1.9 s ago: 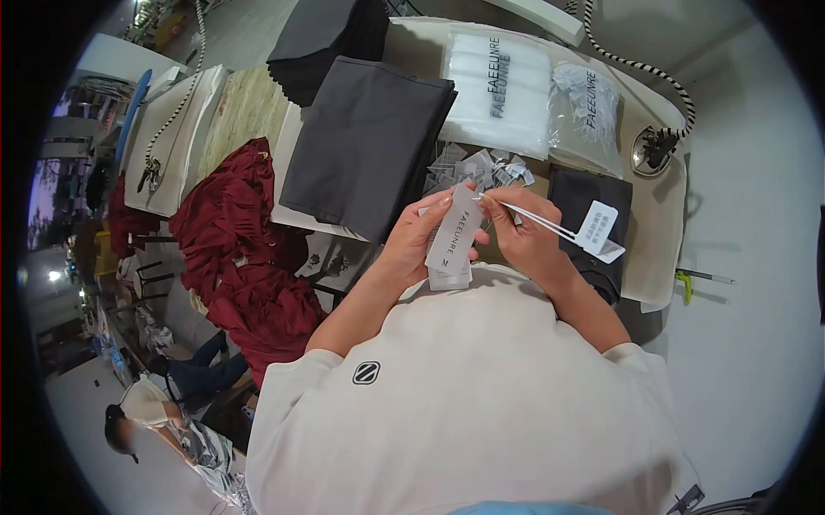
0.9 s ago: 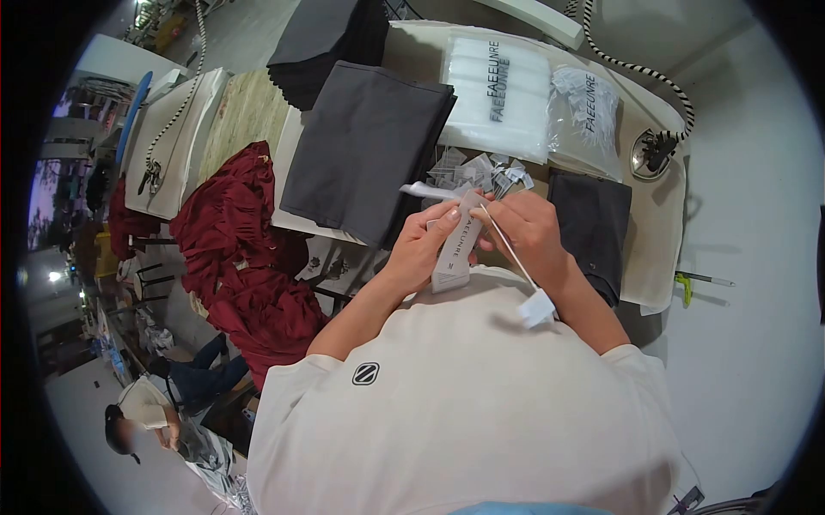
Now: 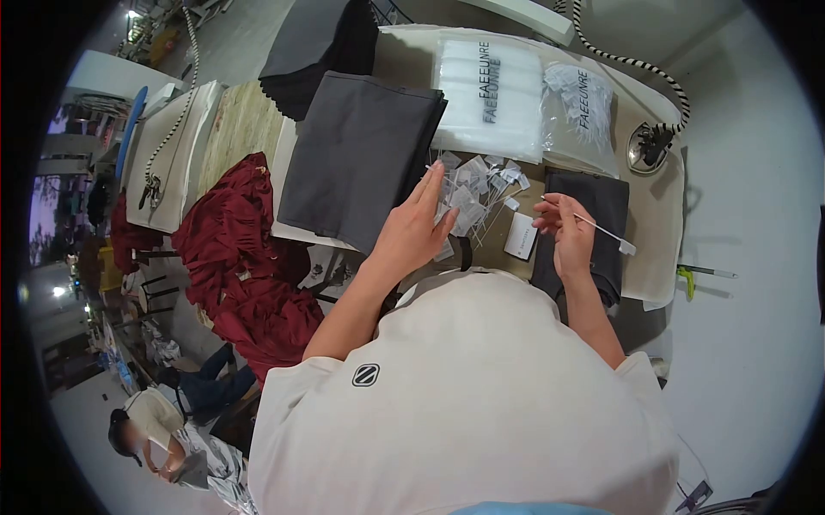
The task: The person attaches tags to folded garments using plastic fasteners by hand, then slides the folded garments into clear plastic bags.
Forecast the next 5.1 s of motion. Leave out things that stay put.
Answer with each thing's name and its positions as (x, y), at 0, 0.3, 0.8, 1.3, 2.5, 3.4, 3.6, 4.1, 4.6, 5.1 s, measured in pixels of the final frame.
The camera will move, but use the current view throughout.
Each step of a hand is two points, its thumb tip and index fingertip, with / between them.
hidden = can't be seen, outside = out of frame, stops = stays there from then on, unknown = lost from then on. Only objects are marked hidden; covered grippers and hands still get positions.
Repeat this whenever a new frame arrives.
stack of white paper tags: hidden hidden hidden (443, 237) (447, 235) (448, 248) (443, 248) (439, 260) stops
white plastic fastener: (590, 223) (573, 235) (520, 258) (527, 249) (491, 240) (491, 239) (503, 252) (546, 226) (549, 216) (552, 220)
translucent FAEEUNRE tag: (521, 236) (521, 236) (521, 236) (518, 236) (445, 247) (452, 256) (449, 258) (431, 244) (442, 256) (443, 265)
left hand: (451, 214)/(436, 167) (447, 204)/(433, 158) (446, 203)/(435, 164) (449, 219)/(459, 210) (462, 231)/(471, 214) (464, 226)/(474, 212) (459, 229)/(475, 211) (414, 215)/(459, 187) (427, 223)/(463, 188) (439, 230)/(470, 196)
right hand: (564, 197)/(546, 197) (555, 200)/(536, 204) (515, 256)/(526, 232) (519, 251)/(527, 234) (472, 266)/(481, 233) (457, 248)/(466, 221) (467, 235)/(462, 210) (512, 217)/(496, 212) (497, 215)/(489, 206) (487, 216)/(487, 210)

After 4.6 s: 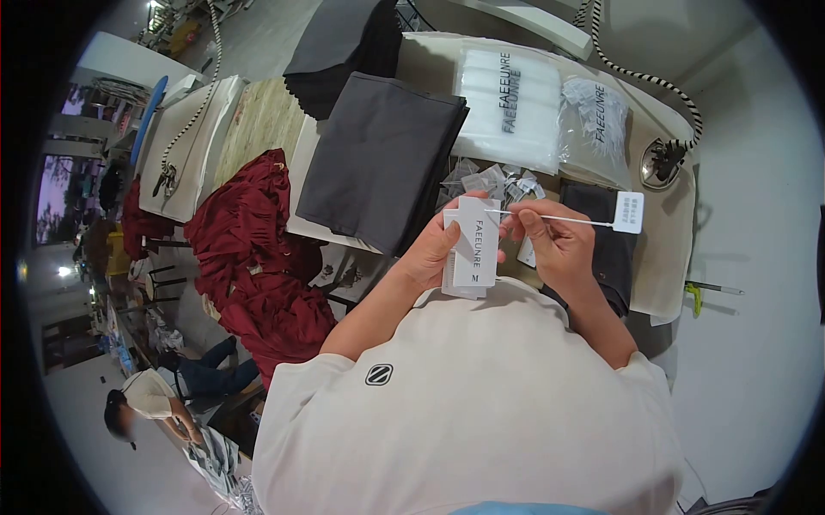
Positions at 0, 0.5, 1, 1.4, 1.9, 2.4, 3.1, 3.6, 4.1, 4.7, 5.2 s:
stack of white paper tags: (460, 257) (458, 254) (469, 238) hidden hidden hidden (415, 224) (429, 255) (449, 244) (460, 240) (460, 240)
white plastic fastener: (567, 220) (570, 224) (572, 252) (577, 236) (581, 231) hidden hidden hidden hidden hidden hidden
translucent FAEEUNRE tag: (477, 242) (483, 247) (492, 245) (500, 240) (522, 248) (497, 221) hidden hidden hidden hidden hidden
translucent FAEEUNRE tag: hidden hidden hidden hidden hidden hidden (526, 251) (526, 239) (531, 235) (481, 229) (480, 229)
left hand: (451, 221)/(485, 191) (462, 228)/(492, 199) (491, 243)/(500, 199) (506, 251)/(512, 203) (520, 269)/(520, 209) (495, 243)/(485, 183) (440, 222)/(432, 192) (433, 228)/(439, 213) (455, 225)/(461, 215) (474, 229)/(483, 215) (470, 232)/(481, 213)
right hand: (519, 216)/(511, 208) (508, 218)/(508, 211) (507, 220)/(515, 214) (513, 218)/(512, 224) (531, 206)/(521, 215) (500, 217)/(498, 233) (470, 177)/(474, 185) (532, 252)/(540, 232) (533, 260)/(540, 238) (482, 271)/(486, 229) (485, 268)/(491, 231)

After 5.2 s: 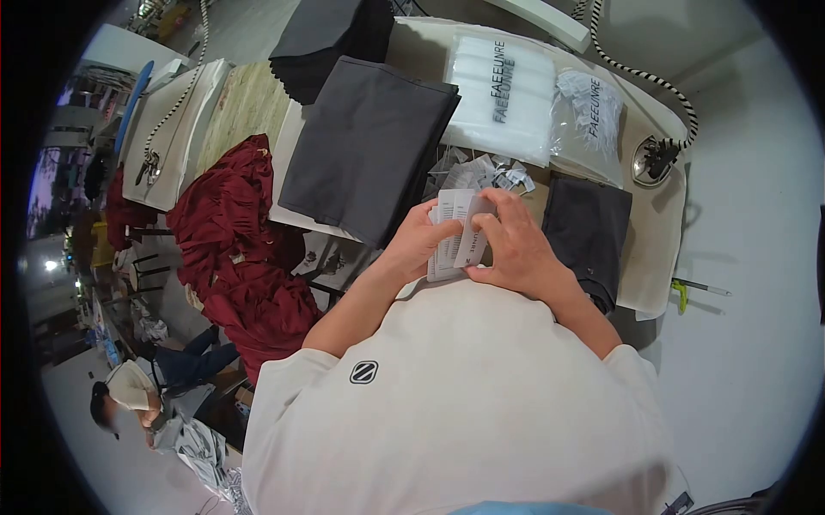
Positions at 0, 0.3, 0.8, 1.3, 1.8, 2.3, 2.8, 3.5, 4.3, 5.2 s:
stack of white paper tags: (449, 234) (448, 237) (446, 238) (444, 237) (436, 231) (422, 238) (414, 248) (429, 248) (448, 256) (442, 252)
white plastic fastener: hidden hidden hidden hidden hidden hidden hidden (522, 220) (552, 208) (545, 234)
translucent FAEEUNRE tag: (474, 232) (474, 234) (472, 237) (478, 236) (465, 220) (460, 229) (438, 248) (443, 244) (466, 254) (465, 252)
left hand: (460, 227)/(471, 207) (457, 230)/(474, 210) (457, 232)/(470, 213) (457, 222)/(468, 211) (456, 206)/(467, 200) (425, 198)/(435, 177) (416, 206)/(431, 192) (429, 197)/(446, 187) (449, 199)/(475, 198) (452, 206)/(477, 205)

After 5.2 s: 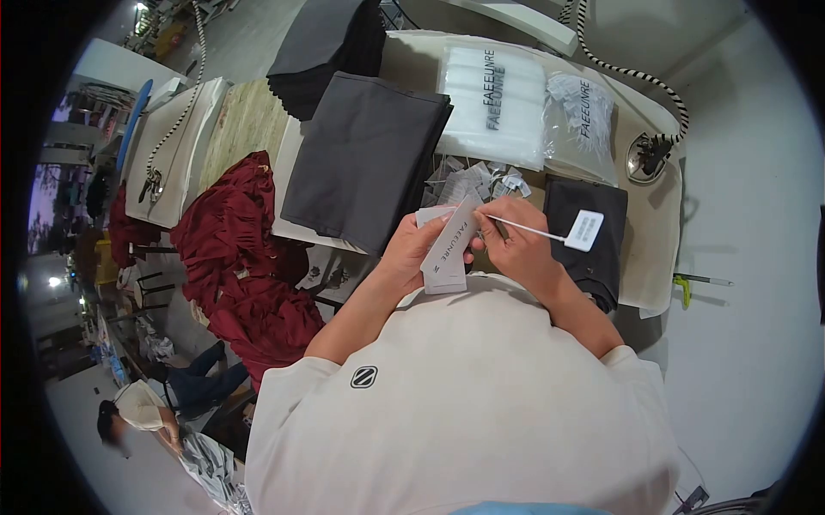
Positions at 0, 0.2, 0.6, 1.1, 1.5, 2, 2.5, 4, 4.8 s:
stack of white paper tags: (440, 255) (445, 257) (449, 247) (444, 223) (415, 233) (386, 242) (431, 243) (444, 237) (447, 249)
white plastic fastener: (538, 232) (547, 230) (549, 239) (516, 196) (433, 193) hidden hidden hidden hidden
translucent FAEEUNRE tag: (451, 239) (461, 238) (467, 244) (485, 229) (462, 218) hidden hidden hidden hidden
translucent FAEEUNRE tag: hidden hidden hidden hidden hidden (515, 240) (518, 234) (457, 248) (475, 224)
left hand: (447, 210)/(471, 208) (453, 210)/(476, 201) (469, 240)/(479, 207) (492, 258)/(484, 196) (446, 232)/(416, 175) (373, 205)/(385, 198) (433, 221)/(437, 212) (466, 235)/(467, 221) (463, 214)/(474, 213)
right hand: (475, 219)/(483, 216) (477, 213)/(488, 211) (480, 214)/(487, 219) (487, 193)/(479, 222) (465, 208)/(474, 220) (513, 253)/(522, 228) (518, 247)/(528, 231) (462, 277)/(471, 241) (475, 200)/(481, 188)

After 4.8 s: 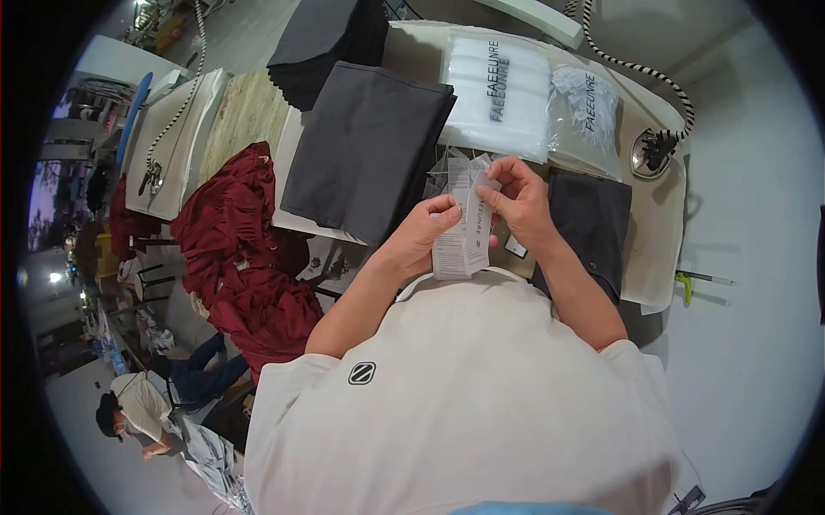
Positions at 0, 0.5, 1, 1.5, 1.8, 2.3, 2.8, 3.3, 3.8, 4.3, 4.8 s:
stack of white paper tags: (450, 242) (423, 251) (425, 254) (437, 245) (448, 248) (441, 248) (447, 249) (461, 231) (460, 233) (430, 226) (401, 220)
white plastic fastener: hidden hidden hidden (477, 205) (568, 203) (570, 208) (564, 213) (560, 233) hidden hidden hidden
translucent FAEEUNRE tag: (478, 216) (440, 210) (445, 234) (459, 233) (475, 243) (468, 243) (474, 245) (488, 236) (484, 236) (486, 233) (462, 173)
left hand: (466, 206)/(478, 206) (428, 213)/(431, 166) (422, 207)/(443, 188) (439, 193)/(460, 188) (457, 205)/(470, 198) (451, 204)/(470, 198) (462, 208)/(478, 203) (486, 233)/(484, 192) (477, 229)/(481, 193) (490, 253)/(493, 209) (429, 216)/(421, 194)
right hand: (478, 192)/(485, 180) (520, 195)/(520, 189) (524, 198)/(522, 194) (515, 211)/(510, 203) (504, 227)/(493, 217) (490, 222)/(494, 210) (489, 225)/(494, 219) (491, 212)/(492, 206) (498, 212)/(499, 202) (482, 198)/(471, 197) (455, 155)/(452, 149)

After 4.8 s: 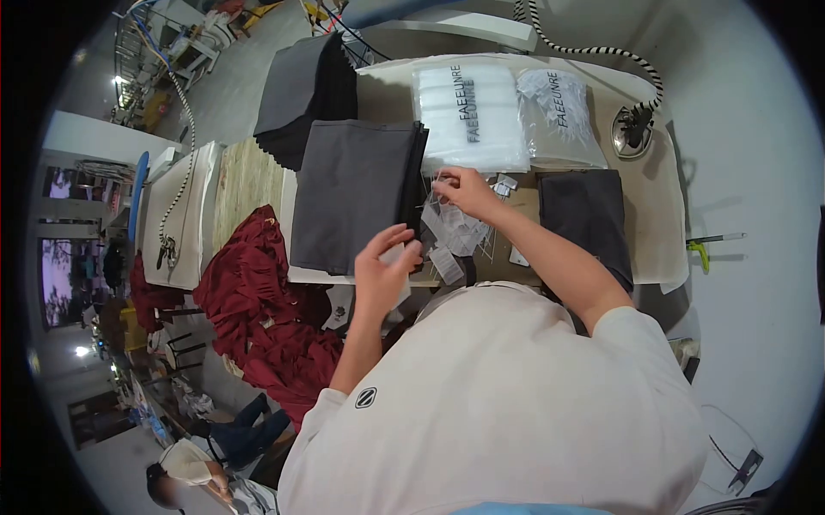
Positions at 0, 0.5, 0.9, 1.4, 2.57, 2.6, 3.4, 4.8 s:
stack of white paper tags: (393, 255) (414, 269) (424, 241) (447, 236) (425, 252) (425, 253) (423, 287) (437, 276)
white plastic fastener: hidden hidden hidden hidden hidden hidden (498, 194) (519, 227)
translucent FAEEUNRE tag: (441, 201) (426, 216) hidden hidden hidden hidden hidden hidden
translucent FAEEUNRE tag: (520, 254) (520, 254) (516, 240) (454, 232) (455, 231) (457, 225) (428, 237) (424, 242)
left hand: (417, 246)/(408, 228) (412, 259)/(417, 241) (429, 239)/(434, 220) (455, 244)/(461, 231) (434, 250)/(437, 203) (431, 248)/(435, 202) (407, 242)/(414, 209) (424, 220)/(451, 214)
right hand: (435, 185)/(433, 180) (523, 263)/(525, 234) (523, 258)/(527, 234) (473, 269)/(474, 230) (479, 231)/(481, 200) (481, 221)/(484, 190) (490, 211)/(498, 212) (461, 228)/(465, 218)

